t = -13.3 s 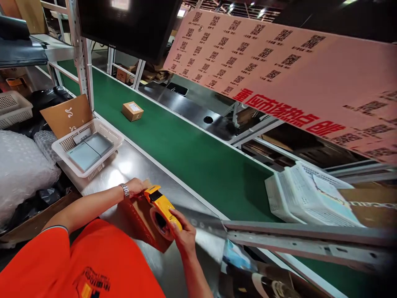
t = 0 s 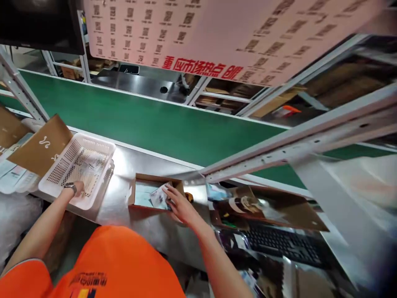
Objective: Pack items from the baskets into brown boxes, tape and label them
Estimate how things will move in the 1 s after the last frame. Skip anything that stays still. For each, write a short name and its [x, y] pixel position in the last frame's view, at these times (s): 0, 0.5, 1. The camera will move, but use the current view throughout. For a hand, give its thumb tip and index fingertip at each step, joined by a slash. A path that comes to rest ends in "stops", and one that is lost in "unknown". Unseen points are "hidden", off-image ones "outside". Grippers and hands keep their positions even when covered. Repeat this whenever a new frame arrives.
clear plastic packet: [161, 196] [172, 199] hidden
left hand: [79, 196]/[83, 193] [84, 190]/[86, 187] [128, 184]/[127, 178]
right hand: [169, 199]/[160, 189] [176, 197]/[172, 201] [173, 195]/[175, 187]

